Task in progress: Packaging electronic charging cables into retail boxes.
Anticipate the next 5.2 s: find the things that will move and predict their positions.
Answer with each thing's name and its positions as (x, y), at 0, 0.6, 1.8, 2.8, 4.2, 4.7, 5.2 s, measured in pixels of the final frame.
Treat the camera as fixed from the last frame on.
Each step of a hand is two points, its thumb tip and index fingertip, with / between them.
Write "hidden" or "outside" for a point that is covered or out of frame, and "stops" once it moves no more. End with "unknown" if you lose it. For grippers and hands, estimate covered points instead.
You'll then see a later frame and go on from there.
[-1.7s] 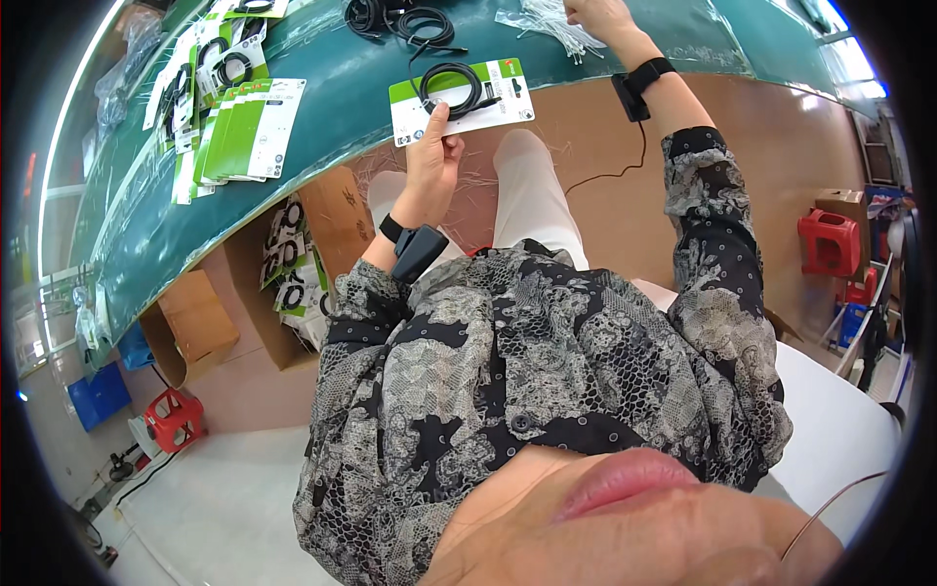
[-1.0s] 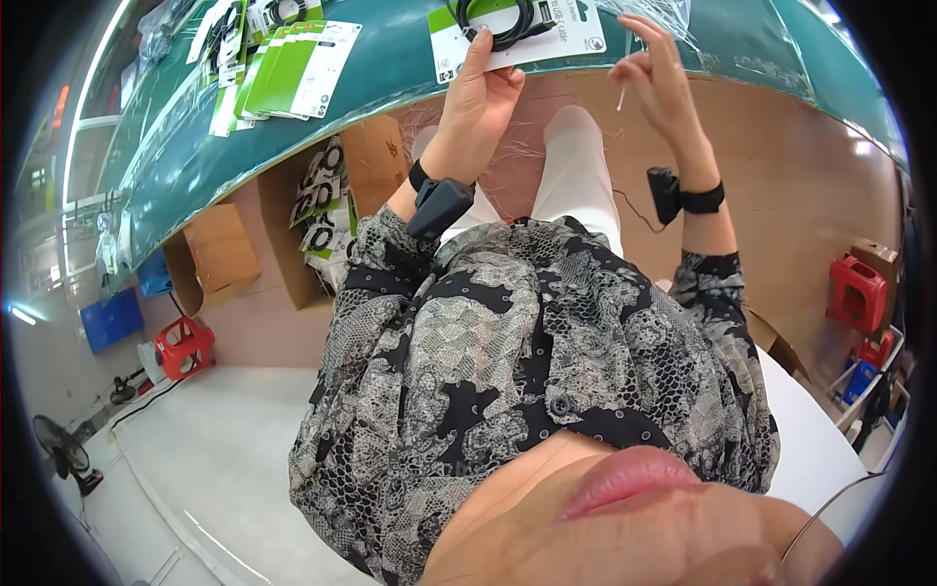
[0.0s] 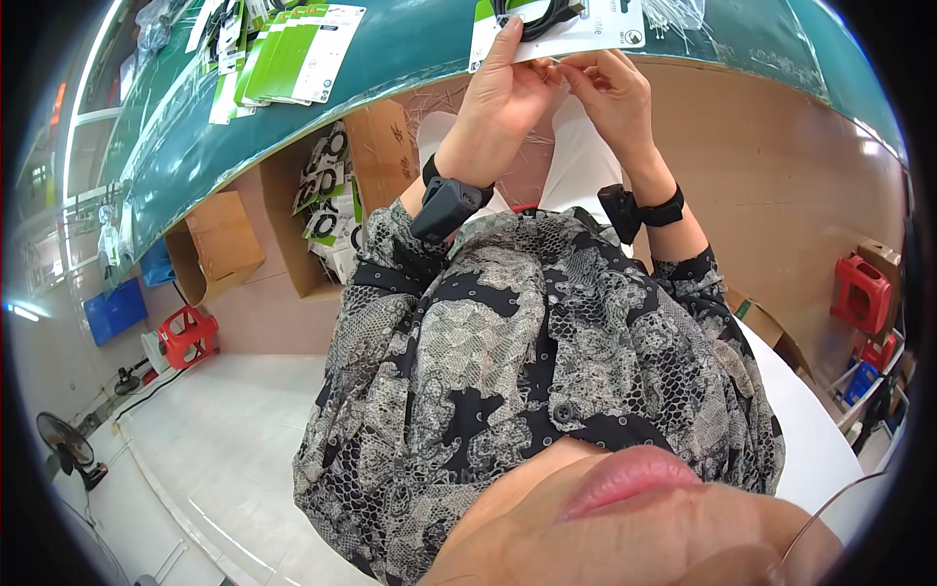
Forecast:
green and white retail card with coiled black cable: (553, 21) (551, 20) (526, 20) (550, 45) (623, 124) (623, 131) (573, 17)
white zip tie: (556, 63) (555, 64) hidden hidden hidden hidden (589, 68)
left hand: (509, 22)/(523, 22) (507, 27)/(522, 28) (507, 36)/(507, 30) (535, 61)/(543, 60) (577, 111)/(609, 76) (581, 118)/(607, 78) (567, 47)/(563, 31)
right hand: (565, 69)/(566, 62) (566, 74)/(568, 67) (598, 82)/(605, 65) (565, 87)/(557, 76) (592, 114)/(597, 93) (616, 132)/(615, 117) (642, 72)/(644, 69)

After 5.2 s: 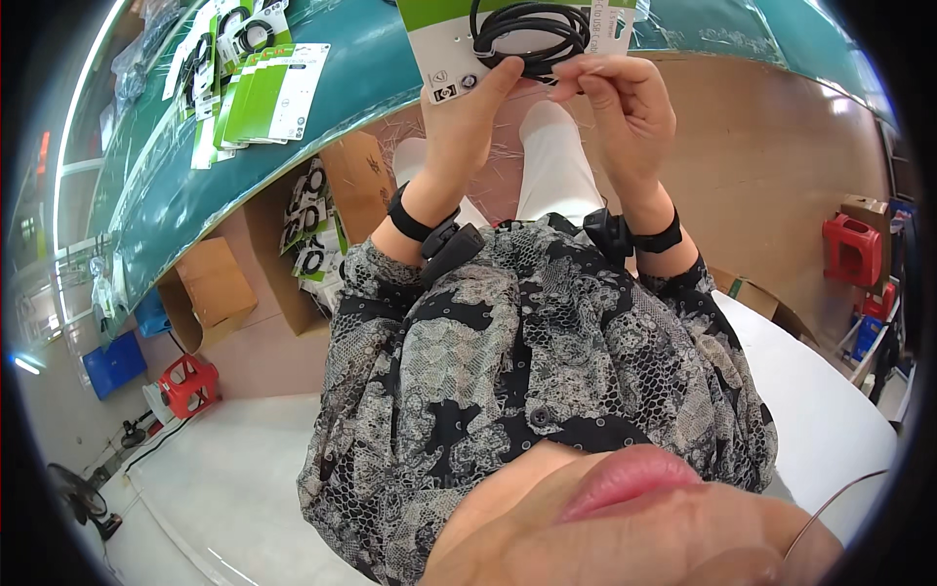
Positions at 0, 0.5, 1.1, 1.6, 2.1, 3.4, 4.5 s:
green and white retail card with coiled black cable: (520, 32) (515, 37) (510, 42) (508, 45) (508, 45) (527, 60) (533, 67)
white zip tie: (539, 81) (555, 40) (530, 60) (529, 61) (518, 66) (541, 89) (535, 92)
left hand: (517, 63)/(512, 47) (513, 65)/(504, 43) (506, 70)/(495, 46) (509, 73)/(496, 49) (513, 74)/(506, 63) (510, 82)/(513, 63) (500, 87)/(507, 68)
right hand: (590, 75)/(591, 72) (553, 55)/(557, 47) (551, 72)/(551, 61) (550, 75)/(550, 64) (548, 77)/(543, 62) (559, 74)/(559, 54) (535, 80)/(539, 62)

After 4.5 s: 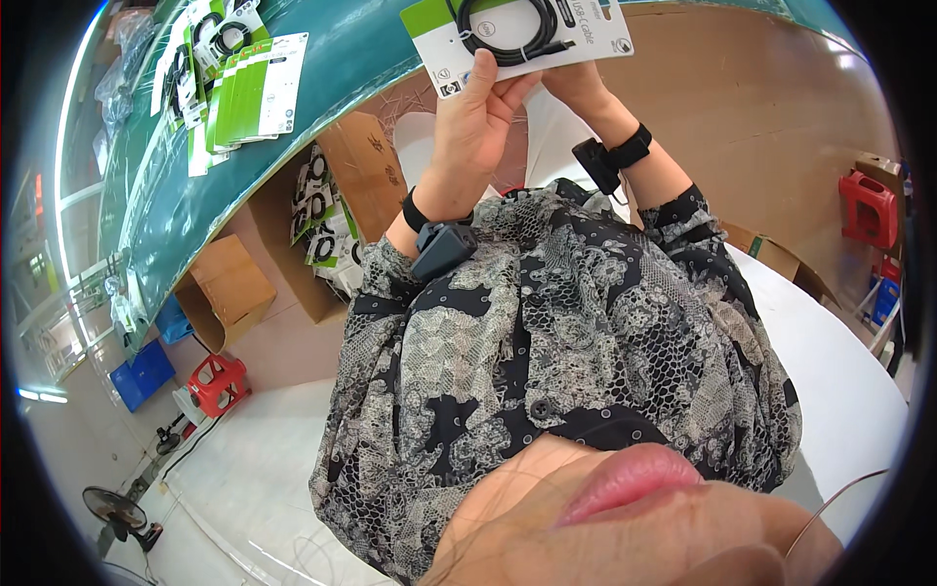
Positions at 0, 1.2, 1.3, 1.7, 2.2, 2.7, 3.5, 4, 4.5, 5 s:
green and white retail card with coiled black cable: (515, 29) (491, 53) (500, 41) (490, 46) (493, 50) (500, 57) (495, 56) (491, 54) (490, 48) (476, 46)
white zip tie: (523, 54) hidden hidden hidden (504, 20) (507, 33) (505, 25) (502, 23) (487, 20) (473, 19)
left hand: (482, 54)/(489, 33) (481, 55)/(503, 58) (483, 55)/(514, 57) (467, 62)/(511, 48) (488, 72)/(496, 57) (491, 81)/(500, 72) (486, 78)/(486, 60) (487, 73)/(486, 56) (487, 75)/(483, 60) (468, 72)/(463, 54)
right hand: (523, 42)/(524, 23) (517, 71)/(526, 37) (501, 90)/(508, 55) (510, 87)/(514, 57) (531, 76)/(515, 67) (518, 92)/(503, 70) (525, 88)/(528, 12) (529, 80)/(526, 26) (521, 80)/(514, 70) outside

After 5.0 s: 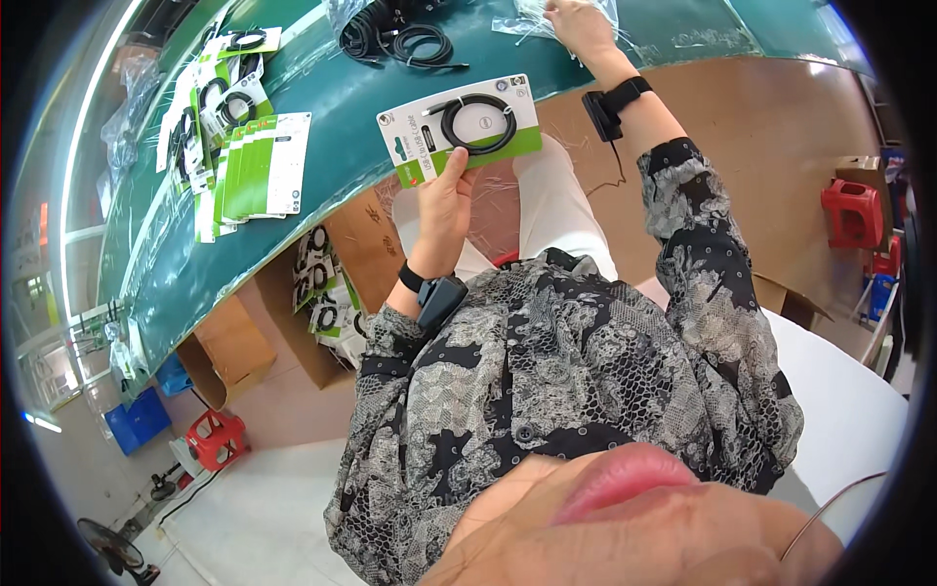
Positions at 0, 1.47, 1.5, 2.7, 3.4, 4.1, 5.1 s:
green and white retail card with coiled black cable: (463, 127) (427, 128) (428, 128) (434, 117) (391, 94) (422, 85) (419, 86)
white zip tie: (460, 101) (417, 104) (418, 104) hidden hidden hidden hidden
left hand: (457, 153)/(452, 135) (422, 150)/(414, 133) (423, 149)/(415, 133) (438, 129)/(423, 114) (372, 107)/(387, 100) (388, 109)/(405, 107) (387, 115)/(406, 109)
right hand: (557, 17)/(555, 17) (587, 21)/(589, 24) (586, 21)/(586, 23) outside (496, 118)/(489, 114) (486, 113)/(481, 109) (483, 113)/(477, 108)

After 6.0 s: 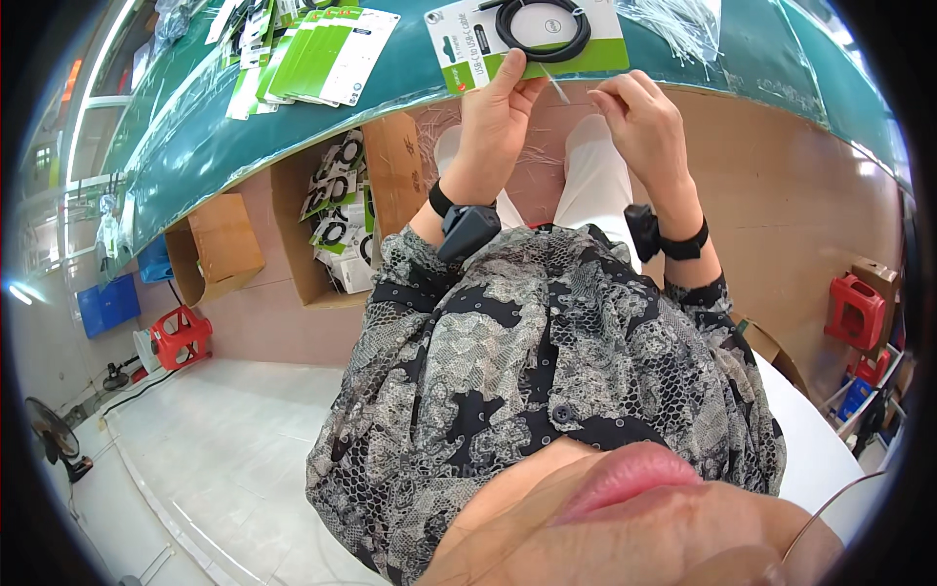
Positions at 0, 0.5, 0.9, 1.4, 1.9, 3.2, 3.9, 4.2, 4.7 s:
green and white retail card with coiled black cable: (527, 35) (546, 35) (547, 48) (578, 94) (600, 130) (618, 161) (624, 187) (625, 198) (625, 197)
white zip tie: hidden hidden (561, 11) (588, 42) hidden (627, 49) (662, 98) stops
white zip tie: (556, 86) (553, 88) hidden hidden hidden (584, 79) (596, 103) (602, 117) hidden
left hand: (510, 55)/(510, 42) (530, 69)/(524, 42) (542, 80)/(529, 50) (562, 108)/(566, 78) (580, 132)/(601, 94) (599, 150)/(606, 113) (608, 184)/(635, 159) (603, 190)/(632, 167) (605, 182)/(630, 154)
right hand: (601, 90)/(601, 81) (584, 108)/(573, 96) (578, 96)/(576, 94) (588, 116)/(579, 110) (581, 132)/(588, 114) (552, 199)/(536, 159) (547, 190)/(530, 156) (541, 183)/(526, 151) (558, 176)/(541, 146)

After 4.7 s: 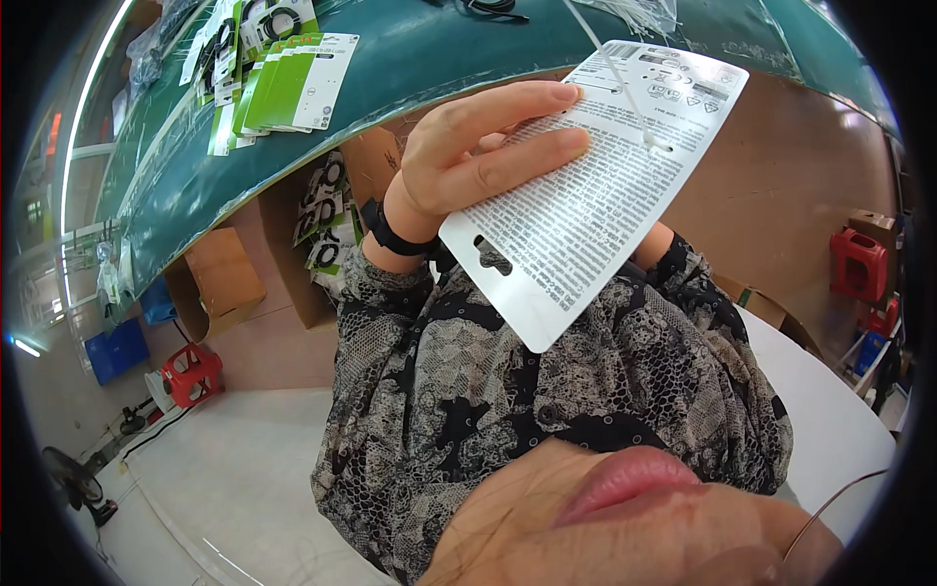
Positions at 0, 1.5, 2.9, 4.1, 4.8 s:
green and white retail card with coiled black cable: (591, 183) (522, 38) (491, 57) (532, 64) (588, 100)
white zip tie: (618, 81) outside hidden hidden hidden
white zip tie: hidden (521, 130) (530, 83) (557, 97) (555, 123)
left hand: (562, 171)/(579, 139) (493, 77)/(480, 44) (517, 86)/(505, 66) (510, 99)/(506, 70) (494, 86)/(530, 68)
right hand: (527, 172)/(507, 145) (531, 167)/(541, 161) (554, 81)/(557, 77) (545, 79)/(555, 49) (558, 69)/(559, 45)

